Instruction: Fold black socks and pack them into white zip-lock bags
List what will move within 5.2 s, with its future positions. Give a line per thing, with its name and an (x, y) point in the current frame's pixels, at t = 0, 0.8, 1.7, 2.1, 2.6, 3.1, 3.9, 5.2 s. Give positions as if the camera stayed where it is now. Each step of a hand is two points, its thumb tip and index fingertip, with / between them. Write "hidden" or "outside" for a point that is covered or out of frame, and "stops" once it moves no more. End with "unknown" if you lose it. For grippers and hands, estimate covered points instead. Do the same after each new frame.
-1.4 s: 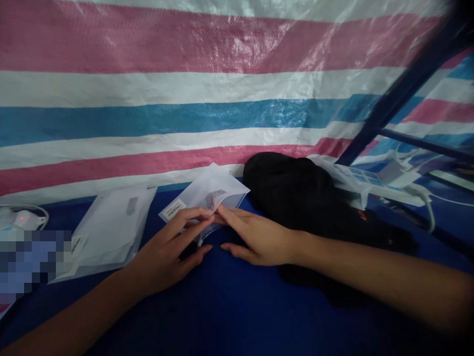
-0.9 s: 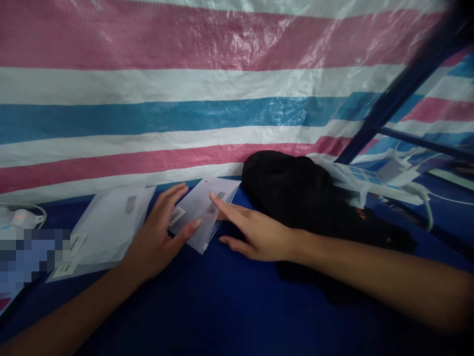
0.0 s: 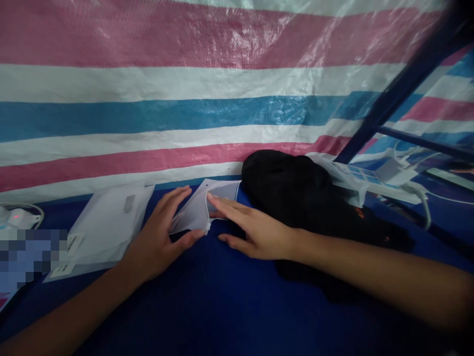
white zip-lock bag bundle: (203, 208) (209, 204) (151, 214) (110, 220) stops
black sock with orange logo: (304, 204) (304, 204) (310, 229) (310, 226) (310, 224) (259, 231) (215, 261) (209, 248)
left hand: (203, 230)/(194, 191) (184, 227)/(201, 197) unknown
right hand: (222, 242)/(206, 198) (223, 238)/(207, 210) (263, 178)/(258, 178) (266, 173)/(260, 163) (291, 163)/(287, 164) (260, 152)/(260, 156) (236, 199)/(231, 180) (253, 252)/(242, 251)

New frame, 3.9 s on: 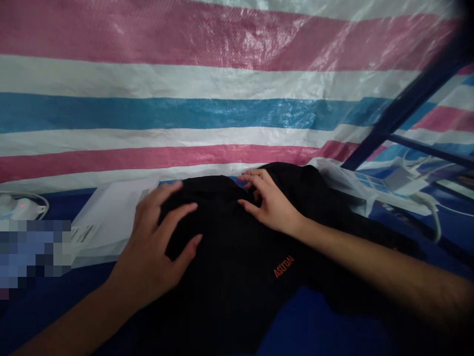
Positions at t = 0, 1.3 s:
black sock with orange logo: (218, 262) (212, 248)
right hand: (240, 200)/(236, 180) (256, 255)/(245, 253)

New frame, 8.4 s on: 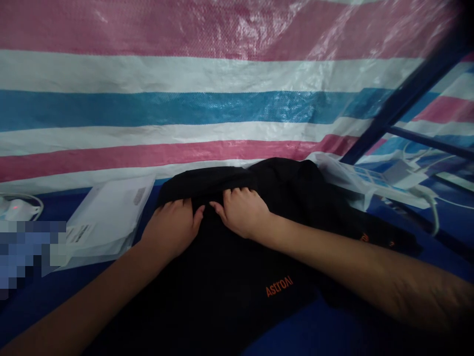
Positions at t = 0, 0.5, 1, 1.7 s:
left hand: (200, 208)/(192, 202) (199, 203)/(196, 193) (199, 205)/(193, 211) (173, 207)/(172, 208)
right hand: (212, 203)/(228, 201) (208, 200)/(210, 197) (206, 203)/(218, 203) (239, 195)/(233, 192)

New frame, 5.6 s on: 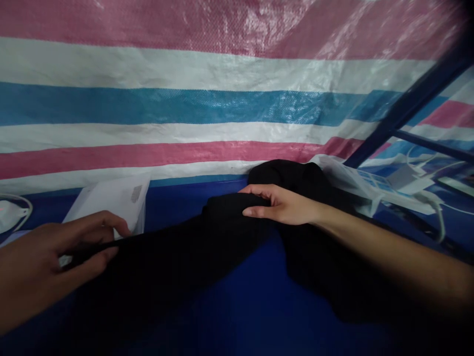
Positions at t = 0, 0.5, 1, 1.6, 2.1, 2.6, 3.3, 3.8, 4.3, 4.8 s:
black sock with orange logo: (178, 257) (182, 255) (190, 251) (221, 248) (216, 235) (213, 231) (212, 230) (203, 231) (193, 235) (193, 237)
right hand: (245, 214)/(236, 205) (241, 213)/(233, 183) (235, 229)/(215, 205) (245, 209)/(223, 201) (248, 336)/(222, 275) (239, 282)/(225, 271) (240, 311)/(226, 270) (244, 292)/(227, 275) (239, 310)/(217, 283) (250, 302)/(225, 278)

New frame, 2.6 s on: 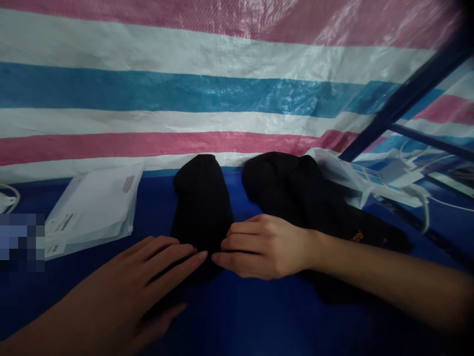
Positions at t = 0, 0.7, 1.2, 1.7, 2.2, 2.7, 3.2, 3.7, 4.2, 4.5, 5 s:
black sock with orange logo: (204, 220) (203, 219) (194, 220) (184, 223) (183, 225) (181, 223) (180, 220) (186, 220) (196, 217) (195, 214) (195, 220)
left hand: (172, 286)/(205, 258) (167, 264)/(197, 243) (166, 273)/(189, 260) (162, 276)/(186, 260) (170, 288)/(198, 276) (171, 272)/(191, 264) (156, 275)/(195, 273) (173, 283)/(191, 273) (172, 268)/(186, 255) (175, 254)/(185, 239) (162, 253)/(180, 244)
right hand: (228, 268)/(214, 257) (228, 294)/(216, 256) (233, 277)/(217, 261) (227, 293)/(206, 268) (237, 285)/(214, 263) (234, 268)/(226, 266) (234, 263)/(222, 258) (230, 269)/(219, 259) (228, 254)/(222, 248) (235, 239)/(218, 245) (229, 261)/(219, 247)

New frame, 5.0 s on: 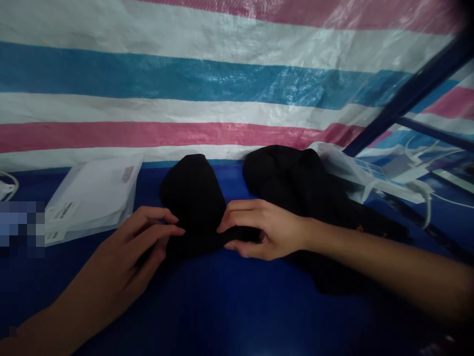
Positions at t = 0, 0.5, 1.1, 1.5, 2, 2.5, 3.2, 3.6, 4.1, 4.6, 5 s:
black sock with orange logo: (195, 210) (188, 200) (193, 203) (193, 207) (193, 210) (195, 210) (199, 221) (196, 226) (201, 230) stops
left hand: (161, 242)/(179, 234) (178, 253)/(193, 243) (171, 252)/(190, 246) (179, 243)/(189, 231) (176, 252)/(189, 231) (181, 251)/(190, 224) (181, 252)/(186, 232) (178, 253)/(188, 231) (179, 265)/(203, 241) (184, 261)/(203, 233) (183, 252)/(197, 227)
right hand: (228, 250)/(218, 237) (225, 228)/(211, 213) (229, 239)/(215, 230) (227, 236)/(213, 222) (227, 247)/(211, 235) (226, 244)/(211, 225) (226, 247)/(213, 226) (227, 260)/(205, 234) (229, 270)/(208, 238) (226, 262)/(209, 238) (223, 256)/(207, 226)

